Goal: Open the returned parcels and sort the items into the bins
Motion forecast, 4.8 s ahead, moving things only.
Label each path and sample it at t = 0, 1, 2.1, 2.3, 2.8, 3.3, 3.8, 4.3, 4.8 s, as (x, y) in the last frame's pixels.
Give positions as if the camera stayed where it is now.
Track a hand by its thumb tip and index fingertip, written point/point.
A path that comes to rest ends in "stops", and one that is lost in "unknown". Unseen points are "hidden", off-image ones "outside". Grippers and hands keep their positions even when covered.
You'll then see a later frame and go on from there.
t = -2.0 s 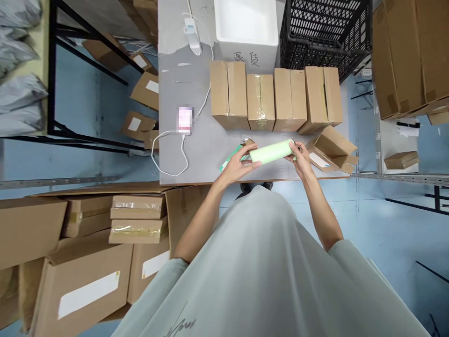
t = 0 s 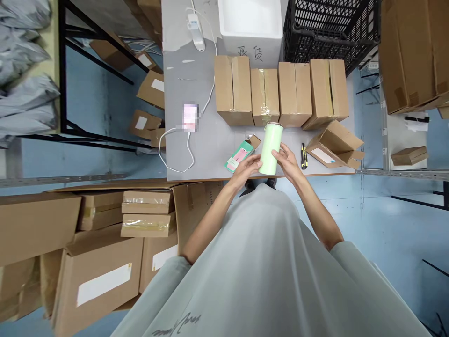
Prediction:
light green bottle: (270, 150) (265, 159) (268, 161) (269, 162) (268, 166) (266, 171) (269, 164) (274, 156) (276, 156)
light green bottle lid with strap: (274, 126) (258, 137) (257, 141) (257, 143) (256, 148) (251, 152) (252, 146) (238, 149) (242, 153)
left hand: (263, 162)/(264, 157) (249, 143)/(250, 136) (254, 145)/(252, 143) (257, 144)/(252, 139) (248, 148)/(257, 146) (259, 149)/(260, 146) (255, 143)/(255, 142) (230, 138)/(242, 149) (234, 143)/(244, 151)
right hand: (272, 151)/(270, 141) (265, 163)/(266, 152) (264, 165)/(265, 150) (263, 167)/(263, 152) (264, 170)/(262, 156) (262, 175)/(259, 158) (264, 171)/(266, 158) (268, 167)/(274, 148) (265, 163)/(272, 144)

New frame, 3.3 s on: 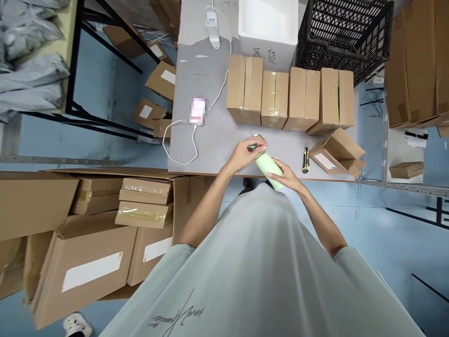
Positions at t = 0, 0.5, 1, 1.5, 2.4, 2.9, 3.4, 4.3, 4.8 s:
light green bottle: (271, 170) (273, 164) (279, 157) (282, 157) (273, 157) (270, 157) (268, 159) (272, 162) (271, 163)
light green bottle lid with strap: (258, 151) (260, 145) (244, 147) (248, 151) (259, 141) (257, 150) (256, 155) (259, 153) (260, 152)
left hand: (267, 148)/(267, 146) (264, 142)/(263, 141) (238, 135)/(248, 147) (242, 140)/(249, 149) (259, 140)/(261, 138) (261, 142)/(260, 146) (261, 145)/(257, 153) (261, 153)/(264, 145) (266, 150)/(264, 146)
right hand: (267, 174)/(264, 157) (269, 171)/(271, 159) (273, 167)/(280, 149) (272, 162)/(279, 145) (269, 167)/(273, 151) (273, 166)/(272, 150) (274, 168)/(269, 153) (269, 171)/(271, 155) (268, 170)/(272, 155)

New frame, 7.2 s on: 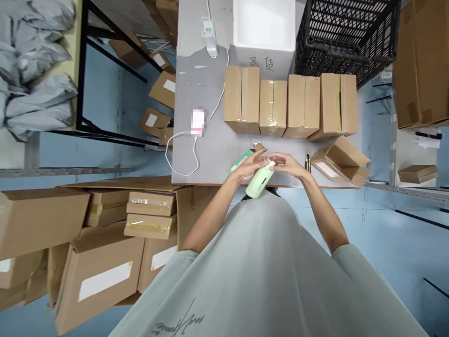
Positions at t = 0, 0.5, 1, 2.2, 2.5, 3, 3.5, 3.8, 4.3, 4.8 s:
light green bottle: (260, 181) (271, 166) (282, 158) (275, 162) (277, 165) (282, 166) (278, 163) (276, 162) hidden hidden
light green bottle lid with strap: (271, 165) (286, 159) (298, 154) (290, 159) (291, 162) (299, 161) (295, 162) (278, 162) hidden hidden
green product box: (243, 160) (249, 160) (243, 163) (237, 171) (242, 166) (249, 162) (258, 164) (270, 163) (275, 160) (275, 160)
left hand: (268, 162)/(267, 149) (255, 153)/(256, 149) (252, 167)/(259, 162) (256, 172)/(261, 165) (259, 171)/(263, 173) (259, 170)/(261, 173) (261, 171)/(263, 174) (268, 167)/(271, 170) (273, 164)/(276, 167) (274, 161)/(276, 161)
right hand: (269, 170)/(265, 158) (284, 164)/(283, 154) (296, 156)/(297, 148) (288, 159)/(289, 155) (289, 161)/(290, 157) (296, 164)/(297, 156) (291, 166)/(294, 154) (274, 165)/(279, 156) (276, 160)/(281, 154) (283, 156)/(286, 150)

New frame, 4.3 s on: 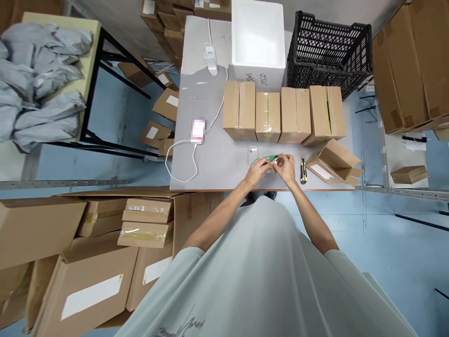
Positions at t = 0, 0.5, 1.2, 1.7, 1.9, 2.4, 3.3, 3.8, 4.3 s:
green product box: (271, 161) (271, 161) (267, 162) (271, 166) (274, 167) (273, 165) (270, 165) (265, 159) (254, 149)
left hand: (270, 166)/(272, 170) (270, 164)/(272, 164) (264, 171)/(268, 160) (267, 175)/(272, 160) (269, 176)/(273, 161) (267, 172)/(268, 159) (261, 180)/(258, 167) (249, 174)/(254, 168) (233, 168)/(240, 158)
right hand: (272, 163)/(277, 158) (278, 159)/(281, 154) (272, 166)/(275, 158) (274, 164)/(278, 160) (272, 167)/(275, 161) (269, 169)/(271, 164) (281, 152)/(280, 143) (264, 160)/(274, 141) (251, 170)/(256, 154)

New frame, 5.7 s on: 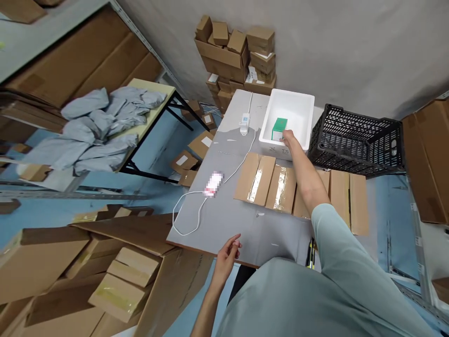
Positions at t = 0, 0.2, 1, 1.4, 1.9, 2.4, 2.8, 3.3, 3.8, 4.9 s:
small open cardboard box: hidden hidden (351, 259) (339, 240) (333, 237) (356, 291) (367, 296) (363, 303) (358, 311) (358, 311)
left hand: (240, 240)/(241, 236) (243, 236)/(245, 232) (307, 268)/(309, 257) (344, 254)/(336, 236) (337, 258)/(345, 252) (384, 326)/(395, 323) (391, 315)/(396, 309) (401, 328)/(406, 324) (413, 319)/(397, 318) (242, 198)/(237, 188)
right hand: (277, 125)/(278, 126) (279, 131)/(280, 130) outside/(401, 328) (372, 289)/(369, 285) (371, 283)/(374, 277) outside outside unknown

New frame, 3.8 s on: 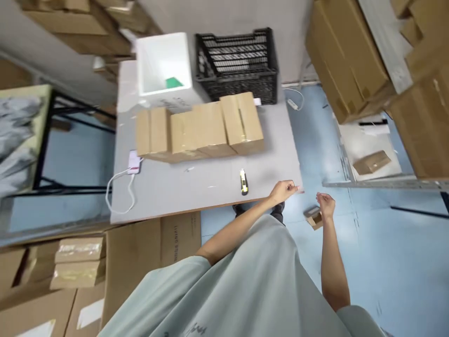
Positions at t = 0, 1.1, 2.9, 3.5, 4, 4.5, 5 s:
taped cardboard parcel with white label: (153, 133) (154, 134) (192, 159) (178, 179) (188, 179) (179, 182) (184, 178)
left hand: (299, 187)/(290, 192) (136, 158)/(132, 152) (166, 173)/(167, 167) (125, 185)/(141, 173) unknown

